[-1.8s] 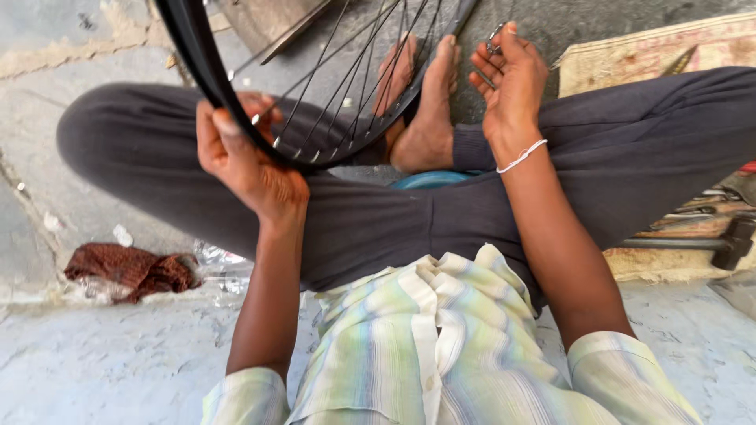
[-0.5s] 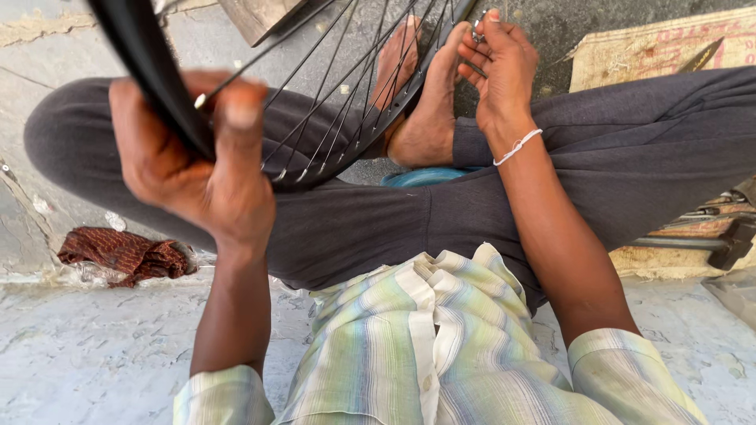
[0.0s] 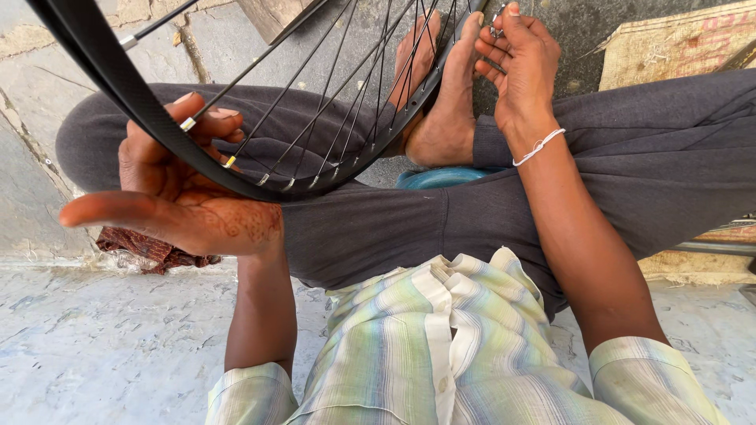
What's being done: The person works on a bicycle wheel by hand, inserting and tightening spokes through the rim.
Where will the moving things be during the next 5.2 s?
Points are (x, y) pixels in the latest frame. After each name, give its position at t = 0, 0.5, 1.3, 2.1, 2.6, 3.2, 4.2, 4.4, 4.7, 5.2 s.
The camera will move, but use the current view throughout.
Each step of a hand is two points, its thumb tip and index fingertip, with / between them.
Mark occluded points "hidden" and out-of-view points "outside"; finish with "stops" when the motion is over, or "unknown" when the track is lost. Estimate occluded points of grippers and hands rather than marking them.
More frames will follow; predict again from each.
black spoked bicycle wheel: (278, 65) (278, 65) (291, 54) (288, 47) (281, 53) (303, 48) (315, 50) (321, 54) outside outside
round silver spoke wrench: (500, 21) (498, 23) (501, 26) (496, 25) (491, 27) (500, 22) (497, 21) (499, 22) (465, 79) (271, 38)
left hand: (107, 240)/(185, 125) (96, 236)/(195, 120) (122, 213)/(195, 113) (116, 144)/(194, 139) (120, 155)/(212, 135) (79, 63)/(185, 84) (242, 196)/(261, 114) (250, 195)/(264, 122) (249, 154)/(296, 143) (170, 103)/(197, 76)
right hand: (512, 11)/(500, 29) (512, 11)/(498, 28) (514, 12)/(500, 30) (509, 10)/(495, 29) (506, 12)/(493, 31) (517, 6)/(503, 26) (512, 9)/(498, 30) (518, 8)/(501, 28) (456, 107)/(465, 76) (268, 93)/(271, 13)

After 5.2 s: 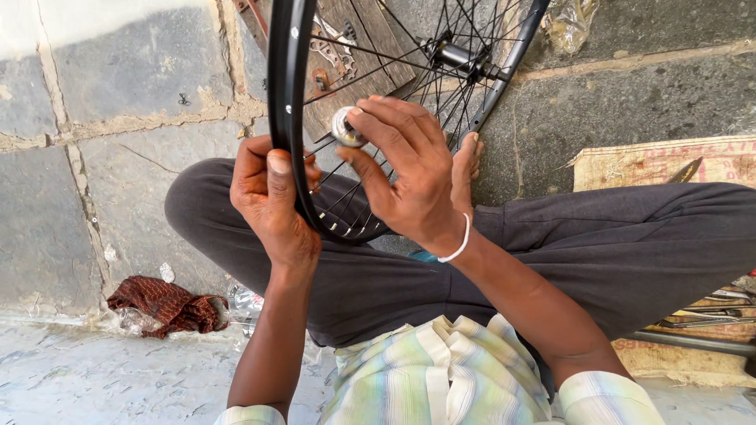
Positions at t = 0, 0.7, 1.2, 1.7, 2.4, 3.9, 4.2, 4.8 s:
black spoked bicycle wheel: (408, 83) (426, 79) (433, 69) (396, 70) (359, 59) (366, 53) (371, 68) (394, 80)
round silver spoke wrench: (348, 126) (325, 145) (348, 123) (447, 136) (490, 151) (333, 147) (294, 137) (310, 141)
left hand: (276, 158)/(288, 146) (298, 145)/(313, 135) (290, 142)/(303, 123) (249, 138)/(289, 165) (223, 148)/(265, 167) (248, 143)/(262, 146) (247, 147)/(257, 132) (270, 147)/(297, 134)
right hand: (337, 158)/(354, 114) (334, 158)/(341, 144) (352, 137)/(360, 108) (441, 153)/(448, 143) (500, 144)/(492, 152) (319, 169)/(332, 125) (301, 173)/(283, 114) (298, 156)/(305, 145)

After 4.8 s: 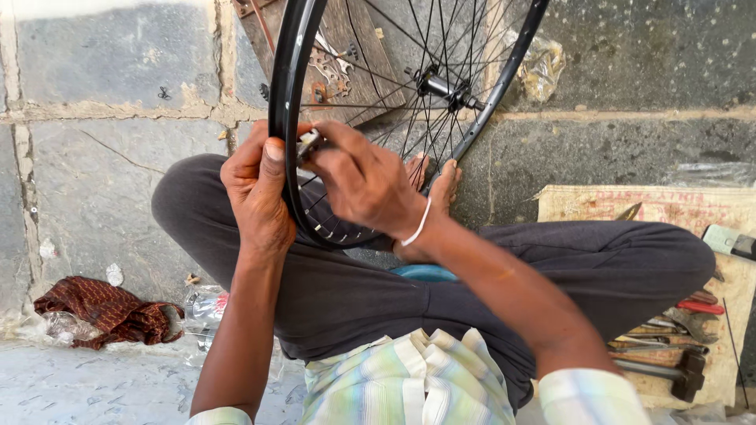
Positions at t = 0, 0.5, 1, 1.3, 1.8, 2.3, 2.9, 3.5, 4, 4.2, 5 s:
black spoked bicycle wheel: (408, 94) (413, 93) (415, 94) (405, 79) (411, 84) (433, 96) (496, 36) outside (551, 66) (513, 81) (431, 114)
round silver spoke wrench: (310, 143) (305, 142) (389, 142) (320, 159) (323, 145) (339, 99) (339, 99) (385, 156) (419, 197) (431, 212) (394, 179)
left hand: (280, 142)/(304, 133) (273, 134)/(292, 126) (294, 106)/(300, 155) (281, 168)/(292, 167) (269, 156)/(294, 153) (330, 186)/(343, 159) outside/(514, 1) outside outside/(537, 20) (439, 94)/(452, 83) (318, 191)/(330, 152)
right hand: (303, 155)/(316, 144) (301, 137)/(307, 117) (371, 157)/(395, 132) (337, 189)/(328, 150) (315, 180)/(344, 179) (436, 172)/(443, 172) (366, 194)/(369, 180) (362, 125)/(365, 115) (387, 222)/(392, 229) (421, 219)/(433, 213) (378, 200)/(403, 181)

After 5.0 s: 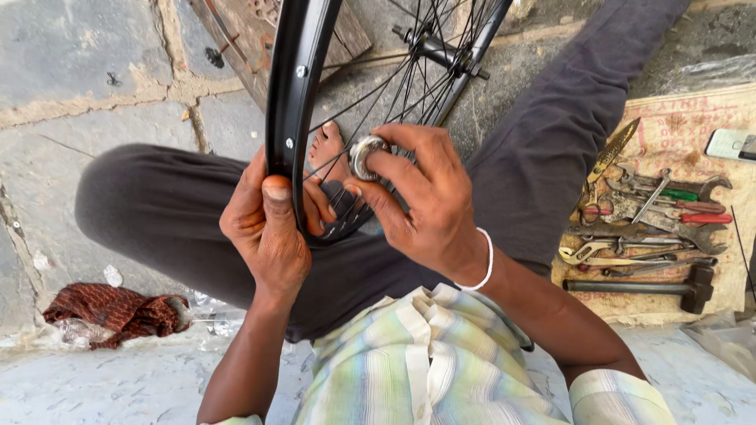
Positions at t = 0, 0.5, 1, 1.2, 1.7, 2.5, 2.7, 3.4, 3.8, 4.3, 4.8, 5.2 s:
black spoked bicycle wheel: (390, 77) (398, 90) (386, 88) (392, 89) (399, 89) (407, 85) (377, 94) (396, 95) stops
round silver spoke wrench: (367, 157) (357, 159) (304, 168) (302, 164) (307, 153) (304, 149) (310, 155) (281, 159) (279, 163) (278, 166) (284, 157) (281, 168)
left hand: (276, 191)/(285, 142) (280, 190)/(286, 142) (271, 178)/(281, 178) (269, 174)/(283, 176) (272, 163)/(294, 168) (271, 152)/(284, 155) (230, 141)/(266, 158) (249, 165)/(264, 169) (258, 160)/(269, 145) (256, 167)/(268, 143) (270, 168)/(285, 161) (226, 166)/(269, 144)
right hand: (347, 188)/(370, 162) (350, 189)/(375, 153) (322, 204)/(293, 152) (318, 166)/(318, 161) (316, 167)/(327, 159) (310, 154)/(309, 143) (316, 178)/(324, 158) (306, 196)/(290, 142) (299, 192)/(305, 156) (304, 172)/(307, 144) (314, 200)/(312, 140) (292, 196)/(309, 169)

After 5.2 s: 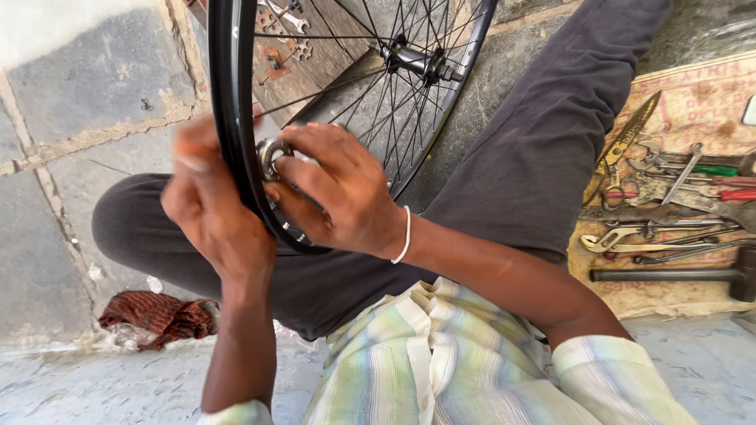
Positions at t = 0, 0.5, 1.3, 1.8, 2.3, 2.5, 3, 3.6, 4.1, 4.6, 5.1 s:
black spoked bicycle wheel: (366, 77) (367, 87) (370, 83) (357, 92) (346, 57) (340, 45) (339, 42) (336, 21) (331, 27) stops
round silver spoke wrench: (274, 158) (306, 162) (289, 154) (312, 139) (294, 124) (255, 133) (254, 107) (238, 69) (238, 63) (229, 58) (241, 73)
left hand: (192, 156)/(242, 133) (260, 174)/(270, 177) (256, 153)/(274, 144) (219, 137)/(256, 154) (230, 146)/(263, 166) (205, 143)/(220, 144) (202, 86)/(225, 93) (180, 55)/(216, 75) (188, 59)/(225, 74) (179, 67)/(222, 67) (181, 60)/(220, 78)
right hand: (275, 184)/(286, 156) (316, 179)/(306, 130) (270, 179)/(278, 140) (322, 137)/(320, 111) (286, 160)/(300, 111) (269, 162)/(257, 102) (253, 128)/(267, 117) (263, 112)/(255, 53) (252, 101)/(234, 29) (226, 102)/(225, 55) (256, 91)/(261, 55)

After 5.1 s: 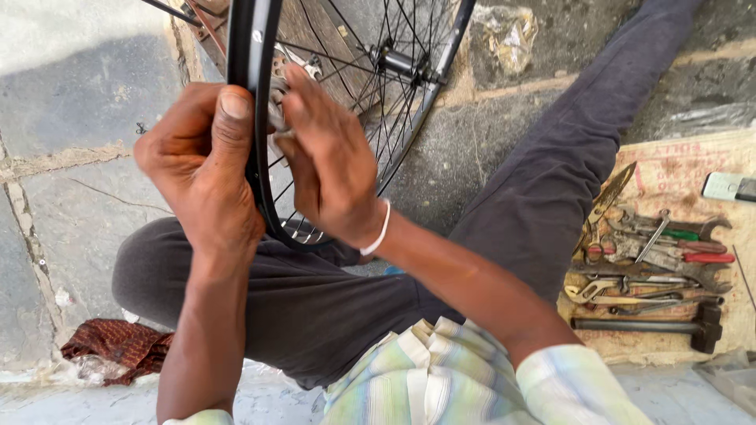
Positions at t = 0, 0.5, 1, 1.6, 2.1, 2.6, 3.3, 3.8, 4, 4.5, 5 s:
black spoked bicycle wheel: (360, 77) (370, 82) (366, 90) (356, 101) (358, 103) (362, 99) (363, 94) (370, 111) (372, 114) (367, 115) (364, 106)
round silver spoke wrench: (276, 109) (281, 117) (280, 113) (325, 151) (279, 172) (283, 164) (285, 154) (332, 162) (304, 149) (290, 172) (289, 152)
left hand: (235, 93)/(259, 111) (247, 103)/(250, 103) (235, 126)/(238, 101) (250, 166)/(259, 200) (236, 152)/(250, 172) (243, 145)/(259, 168) (233, 149)/(255, 180) (249, 156)/(274, 177) (240, 163)/(267, 182) (250, 166)/(263, 159) (245, 148)/(270, 162)
right hand: (285, 125)/(297, 95) (303, 104)/(258, 71) (296, 135)/(295, 101) (316, 170)/(329, 136) (295, 169)/(293, 154) (288, 181)/(290, 154) (272, 164)/(276, 153) (326, 184)/(345, 151) (303, 175)/(309, 136) (285, 193)/(295, 154) (282, 178)/(285, 145)

